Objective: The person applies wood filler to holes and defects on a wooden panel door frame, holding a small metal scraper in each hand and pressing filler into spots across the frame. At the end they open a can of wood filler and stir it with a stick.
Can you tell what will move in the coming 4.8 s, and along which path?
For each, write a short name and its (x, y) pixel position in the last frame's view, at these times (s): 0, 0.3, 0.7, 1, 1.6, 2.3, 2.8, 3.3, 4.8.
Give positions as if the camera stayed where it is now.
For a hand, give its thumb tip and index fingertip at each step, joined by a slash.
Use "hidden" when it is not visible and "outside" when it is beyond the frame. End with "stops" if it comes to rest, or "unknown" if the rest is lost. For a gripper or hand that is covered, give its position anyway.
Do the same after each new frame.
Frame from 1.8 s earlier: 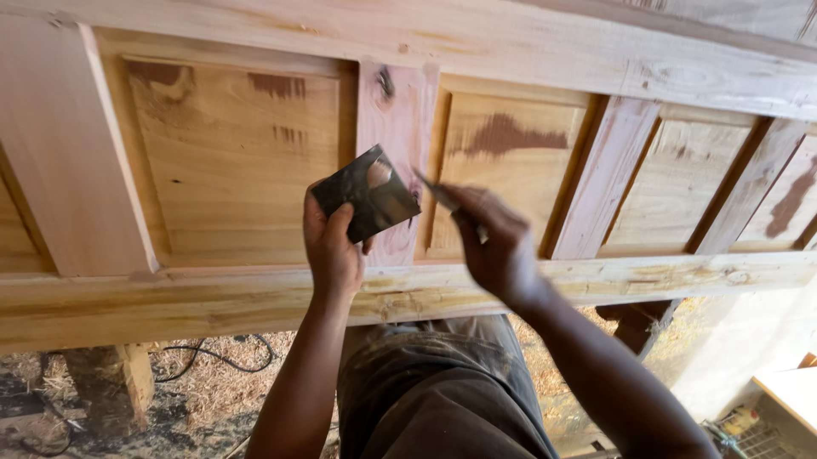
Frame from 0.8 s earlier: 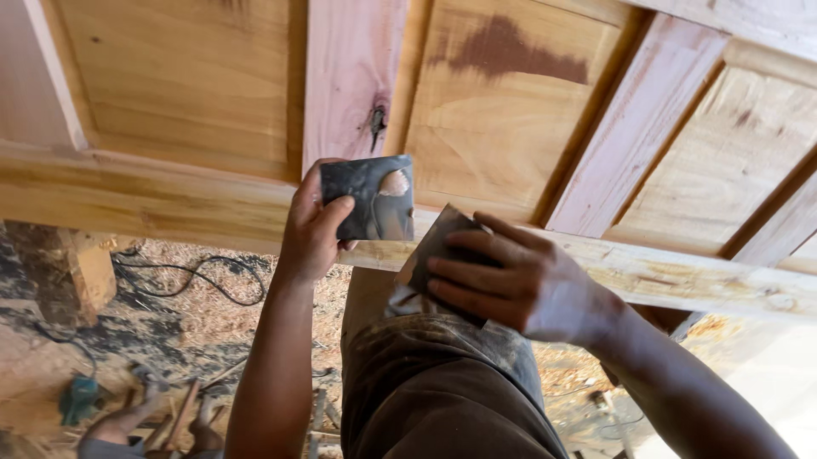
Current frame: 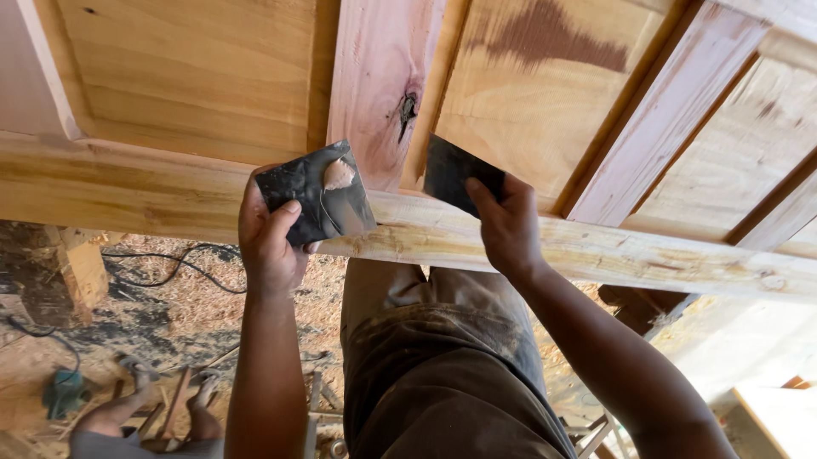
metal scraper with a blob of filler: (315, 195) (327, 200) (326, 195) (317, 197) (323, 193) (346, 190) (431, 185) (535, 217) (498, 260)
plain dark metal scraper: (463, 177) (436, 175) (423, 192) (439, 173) (436, 180) (456, 188) (491, 243) (659, 226) (602, 199)
left hand: (292, 203)/(290, 169) (304, 209)/(304, 178) (302, 206)/(300, 175) (293, 207)/(291, 175) (298, 204)/(294, 174) (324, 199)/(320, 170) (411, 187)/(411, 165) (510, 211)/(525, 187) (487, 269)/(480, 254)
right hand: (470, 181)/(464, 183) (440, 177)/(433, 179) (430, 189)/(427, 189) (444, 178)/(446, 167) (444, 178)/(439, 174) (466, 202)/(468, 183) (496, 259)/(501, 228) (677, 240)/(659, 228) (617, 191)/(596, 197)

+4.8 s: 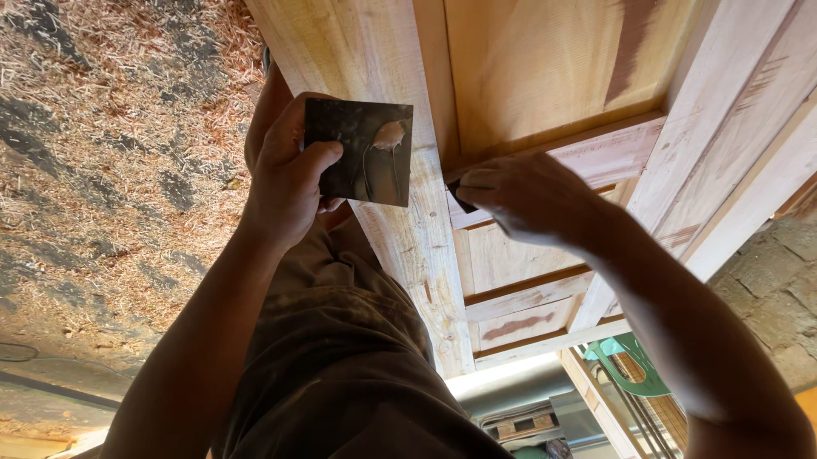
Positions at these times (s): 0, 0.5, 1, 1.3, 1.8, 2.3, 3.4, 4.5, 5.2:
metal scraper with a blob of filler: (357, 152) (358, 154) (364, 160) (369, 161) (356, 160) (357, 161) (357, 176) (366, 164) (361, 180)
plain dark metal scraper: (467, 194) (466, 191) (469, 179) (474, 179) (483, 174) (479, 197) (435, 230) (458, 257) (457, 209)
left hand: (335, 150)/(346, 124) (336, 151)/(350, 120) (343, 154)/(356, 127) (350, 155)/(359, 132) (337, 156)/(346, 132) (337, 159)/(347, 135) (337, 174)/(348, 141) (339, 166)/(347, 141) (342, 179)/(349, 151)
right hand: (486, 197)/(464, 189) (489, 203)/(458, 181) (486, 182)/(459, 171) (494, 176)/(467, 168) (499, 169)/(457, 165) (493, 199)/(466, 183) (421, 241)/(413, 212) (446, 252)/(437, 244) (450, 216)/(447, 191)

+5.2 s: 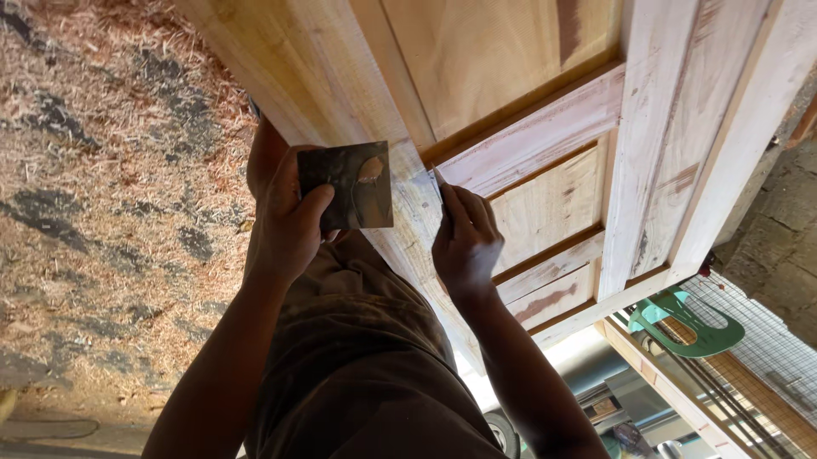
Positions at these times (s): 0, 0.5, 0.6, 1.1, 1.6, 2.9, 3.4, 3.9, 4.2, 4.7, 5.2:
metal scraper with a blob of filler: (346, 186) (343, 181) (350, 172) (494, 189) (584, 106) outside outside outside outside outside outside
plain dark metal scraper: (443, 195) (424, 219) (463, 204) (557, 255) (556, 226) (576, 105) (569, 110) (584, 105) (581, 106) (588, 97) (597, 98)
left hand: (328, 189)/(330, 162) (320, 193)/(308, 136) (332, 182)/(325, 128) (476, 171)/(499, 148) (578, 90)/(601, 54) outside outside outside outside outside outside
right hand: (439, 203)/(430, 180) (421, 217)/(414, 197) (461, 213)/(464, 195) (575, 252)/(574, 239) (549, 246)/(565, 230) (580, 105)/(583, 94) (571, 111)/(580, 97) (588, 106)/(594, 94) (582, 106)/(597, 91) (588, 102)/(611, 89) (597, 103)/(620, 88)

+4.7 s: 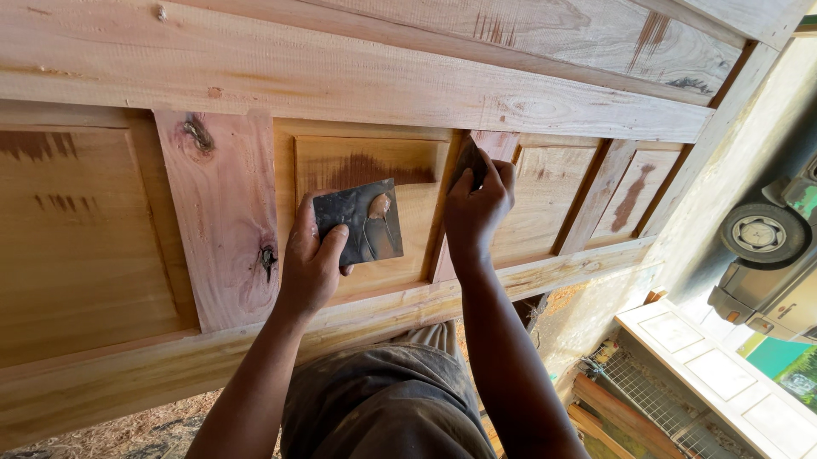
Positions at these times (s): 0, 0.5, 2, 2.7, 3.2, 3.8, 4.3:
metal scraper with a blob of filler: (359, 222) (364, 211) (378, 219) (380, 221) (383, 224) (392, 228) (397, 236)
plain dark metal scraper: (470, 164) (475, 163) (480, 162) (496, 166) (486, 163) (497, 155) (484, 166)
left hand: (342, 228)/(335, 190) (349, 214)/(346, 183) (364, 222)/(369, 194) (366, 225)/(370, 199) (371, 226)/(375, 200) (380, 230)/(383, 206) (385, 237)/(388, 213)
right hand: (473, 167)/(480, 140) (479, 165)/(484, 139) (481, 171)/(484, 147) (498, 173)/(499, 151) (484, 172)/(471, 154) (484, 155)/(477, 150) (487, 165)/(473, 154)

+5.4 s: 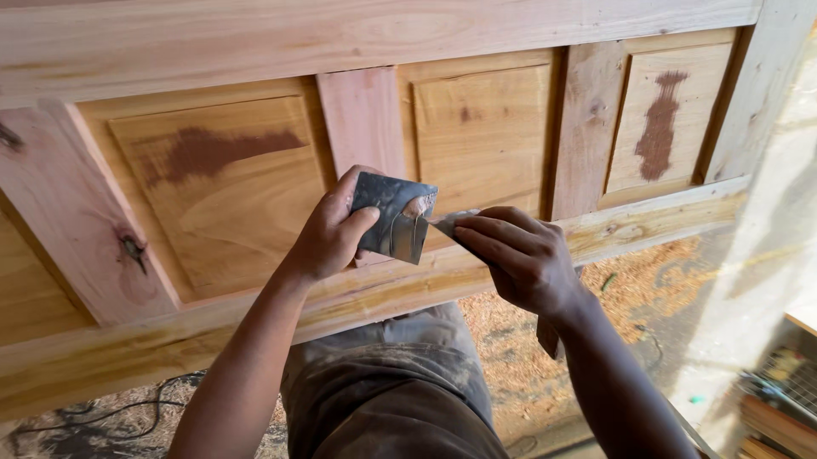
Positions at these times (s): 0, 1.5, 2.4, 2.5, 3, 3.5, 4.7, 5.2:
metal scraper with a blob of filler: (393, 217) (409, 167) (314, 155) (318, 151) (305, 145) (305, 142) (326, 129) (335, 128)
plain dark metal scraper: (467, 233) (492, 184) (438, 156) (438, 152) (410, 122) (417, 119) (412, 93) (418, 101)
left hand: (371, 213)/(384, 195) (394, 166)/(392, 141) (298, 165)/(280, 146) (303, 161)/(286, 143) (296, 161)/(273, 145) (295, 157)/(269, 139) (315, 146)/(291, 129) (323, 148)/(300, 130)
right hand: (480, 243)/(461, 229) (492, 176)/(477, 170) (450, 159)/(439, 147) (446, 151)/(437, 141) (413, 116)/(409, 104) (422, 115)/(416, 101) (423, 100)/(407, 79) (412, 106)/(394, 93)

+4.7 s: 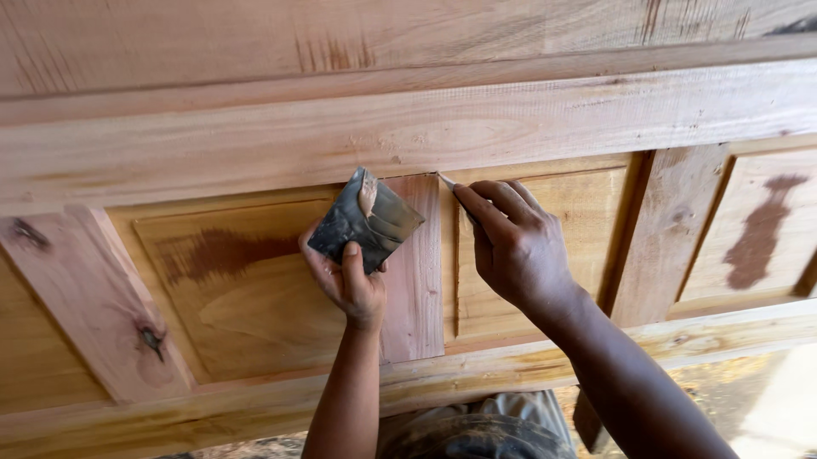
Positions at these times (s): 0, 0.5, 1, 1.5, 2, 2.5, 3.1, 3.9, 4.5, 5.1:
metal scraper with a blob of filler: (365, 221) (374, 221) (361, 223) (349, 230) (348, 230) (340, 224) (419, 324) (433, 324) (419, 326) (368, 314)
plain dark metal scraper: (465, 203) (471, 214) (486, 223) (459, 218) (463, 232) (448, 212) (535, 341) (538, 362) (518, 392) (471, 396)
left hand: (351, 243)/(328, 218) (360, 244)/(338, 218) (343, 244)/(325, 219) (339, 253)/(321, 231) (338, 252)/(320, 232) (328, 260)/(302, 227) (399, 328)/(403, 290) (415, 339)/(408, 303) (402, 340)/(395, 303) (352, 335)/(340, 304)
right hand: (476, 210)/(460, 188) (464, 216)/(444, 202) (483, 218)/(472, 199) (462, 217)/(457, 191) (464, 229)/(451, 212) (445, 215)/(440, 186) (536, 345)/(528, 323) (533, 364)/(524, 351) (539, 438)/(513, 413) (479, 415)/(465, 395)

